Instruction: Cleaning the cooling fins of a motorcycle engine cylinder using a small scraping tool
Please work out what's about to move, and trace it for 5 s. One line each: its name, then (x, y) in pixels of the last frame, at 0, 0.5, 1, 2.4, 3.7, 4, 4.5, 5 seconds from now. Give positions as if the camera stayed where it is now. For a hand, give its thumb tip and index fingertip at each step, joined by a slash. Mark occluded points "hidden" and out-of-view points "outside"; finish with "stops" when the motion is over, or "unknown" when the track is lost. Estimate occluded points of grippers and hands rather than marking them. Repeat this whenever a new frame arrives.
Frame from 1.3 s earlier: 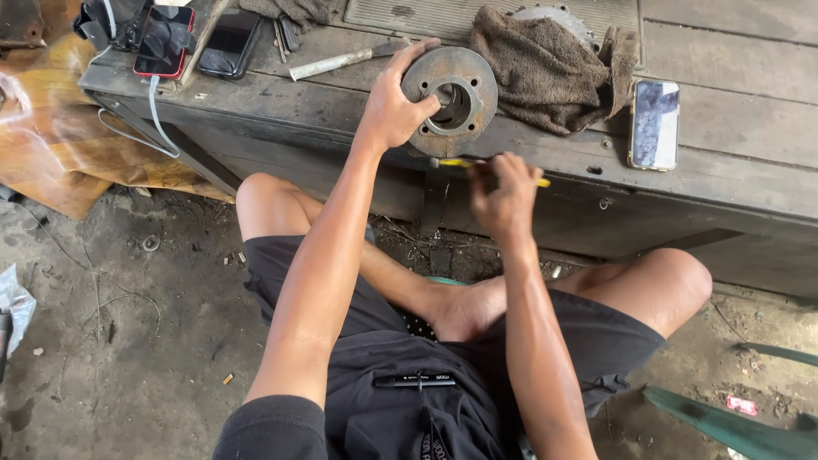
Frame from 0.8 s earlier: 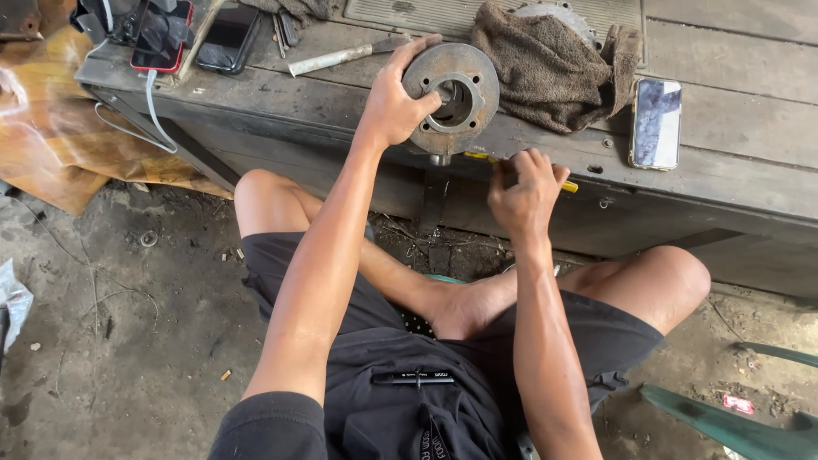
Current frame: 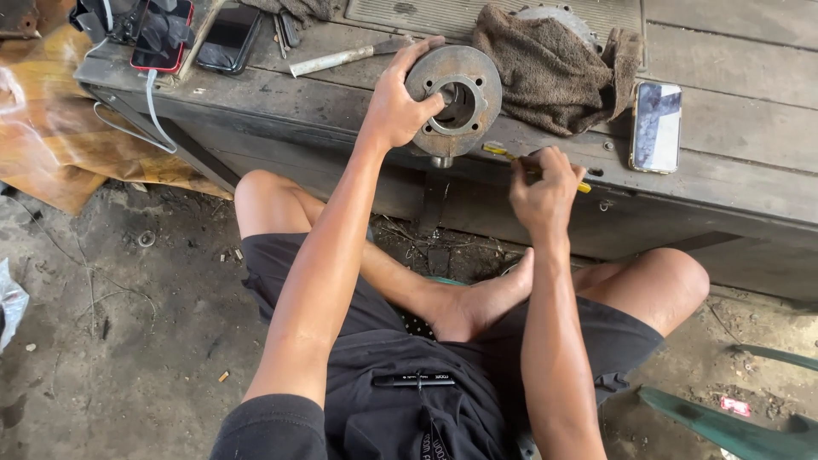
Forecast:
finned metal engine cylinder: (454, 101) (457, 103) (460, 103) (459, 104) (424, 78) (421, 77) (426, 74) (426, 71)
small yellow-handled wire brush: (537, 165) (537, 168) (499, 168) (521, 151) (507, 167) (502, 165) (487, 168) (484, 162)
left hand: (441, 95)/(442, 41) (451, 91)/(446, 41) (453, 68)/(454, 42) (455, 67)/(454, 43) (418, 58)/(403, 31) (417, 56)/(402, 30) (423, 51)/(406, 25) (426, 49)/(405, 16)
right hand: (516, 163)/(527, 172) (516, 169)/(526, 172) (476, 170)/(484, 173) (506, 147)/(516, 154) (504, 165)/(511, 168) (499, 166)/(503, 165) (484, 171)/(489, 166) (479, 168)/(484, 169)

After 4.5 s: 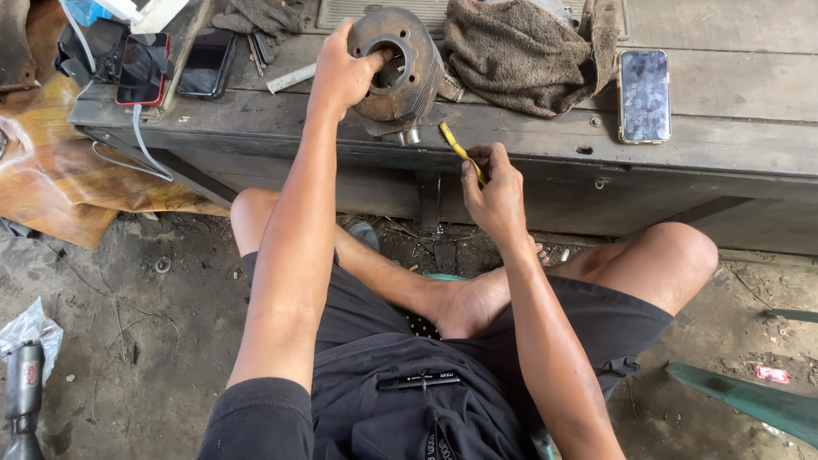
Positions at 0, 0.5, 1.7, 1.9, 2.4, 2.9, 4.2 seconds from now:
small yellow-handled wire brush: (469, 160) (465, 155) (504, 143) (498, 145) (486, 146) (479, 136) (468, 137)
left hand: (392, 50)/(372, 26) (395, 47)/(371, 17) (373, 54)/(332, 30) (372, 55)/(329, 25) (439, 79)/(383, 5) (450, 73)/(367, 15) (440, 49)/(370, 10)
right hand: (467, 163)/(472, 158) (461, 161)/(466, 162) (503, 146)/(505, 152) (497, 147)/(499, 151) (485, 152)/(487, 151) (478, 145)/(480, 131) (467, 145)/(473, 163)

